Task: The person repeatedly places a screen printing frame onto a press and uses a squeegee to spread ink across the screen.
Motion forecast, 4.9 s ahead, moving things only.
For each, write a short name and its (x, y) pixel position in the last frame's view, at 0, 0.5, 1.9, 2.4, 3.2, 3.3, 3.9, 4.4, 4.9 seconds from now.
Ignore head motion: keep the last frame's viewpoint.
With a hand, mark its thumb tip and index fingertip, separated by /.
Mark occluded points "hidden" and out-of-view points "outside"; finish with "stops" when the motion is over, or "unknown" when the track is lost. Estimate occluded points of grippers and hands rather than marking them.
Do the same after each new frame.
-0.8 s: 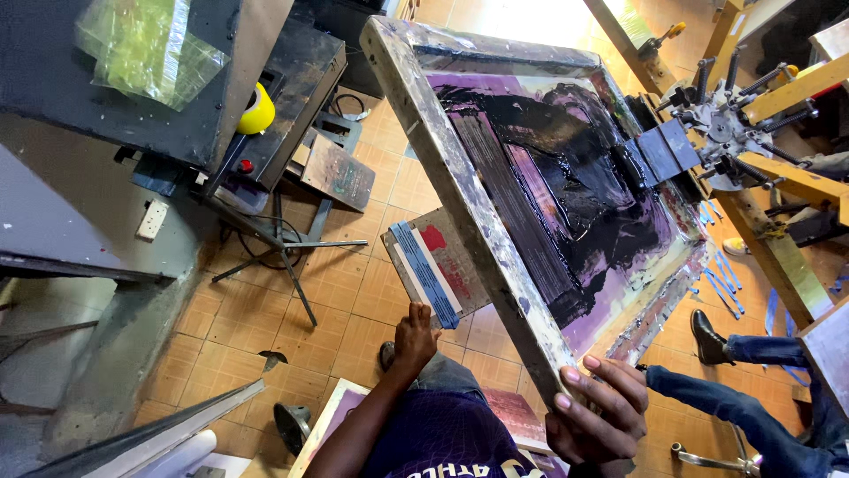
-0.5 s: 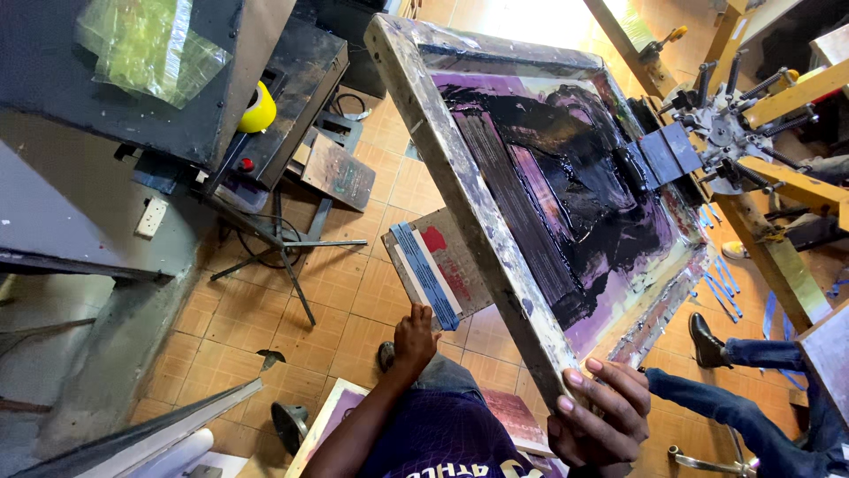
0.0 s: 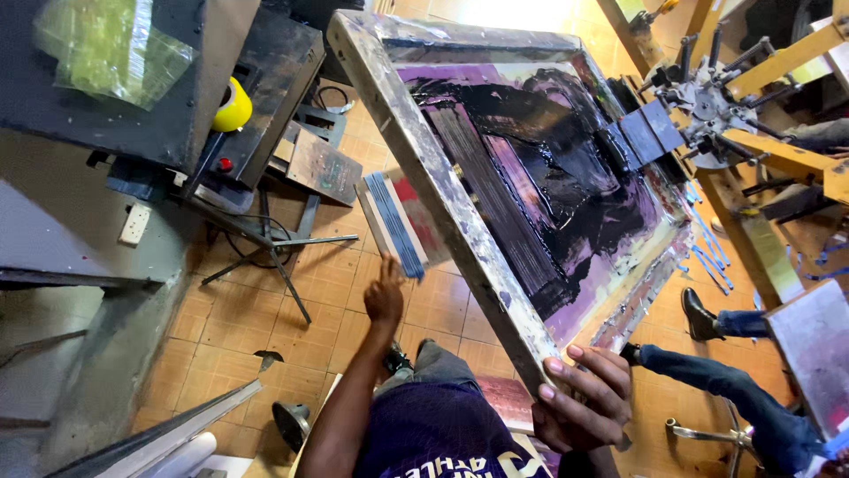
ink-covered screen printing frame: (511, 193) (518, 193) (516, 186) (511, 190) (474, 235) (471, 236) (466, 246) (470, 249) (469, 253)
small flat squeegee: (641, 135) (641, 135) (641, 135) (641, 135) (641, 135) (641, 135) (544, 207) (484, 264) (350, 287)
red-stained platen with striped blue ribbons: (401, 223) (368, 132) hidden hidden hidden hidden hidden hidden hidden
pink-stained platen with blue ribbons: (817, 356) (817, 356) (497, 357) (441, 295) hidden hidden hidden hidden hidden
left hand: (400, 279)/(392, 254) (396, 275)/(389, 263) (434, 343)/(427, 329) (421, 277)/(384, 259) (397, 336)/(398, 332) (405, 342)/(411, 343) (406, 328)/(402, 337) (406, 328)/(400, 337) (403, 333)/(405, 344)
right hand: (538, 408)/(545, 390) (543, 400)/(547, 391) (557, 414)/(563, 394) (508, 407)/(527, 394) (438, 394)/(426, 392) (426, 389)/(423, 385) (566, 177)/(573, 173) (501, 275)/(502, 263) (407, 245)/(395, 244)

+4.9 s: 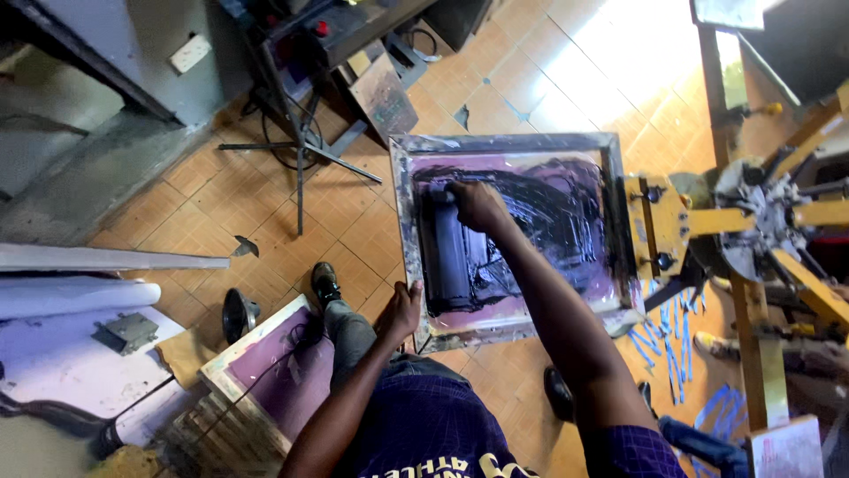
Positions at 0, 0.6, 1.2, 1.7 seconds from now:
ink-covered screen printing frame: (515, 239) (506, 224) (505, 221) (503, 228)
small flat squeegee: (443, 198) (420, 142) (450, 251) (601, 230)
left hand: (418, 279)/(408, 291) (413, 272)/(407, 283) (414, 270)/(406, 283) (421, 298)/(411, 317)
right hand: (462, 202)/(450, 195) (445, 223)/(430, 216) (494, 299)/(477, 279) (611, 240)/(619, 224)

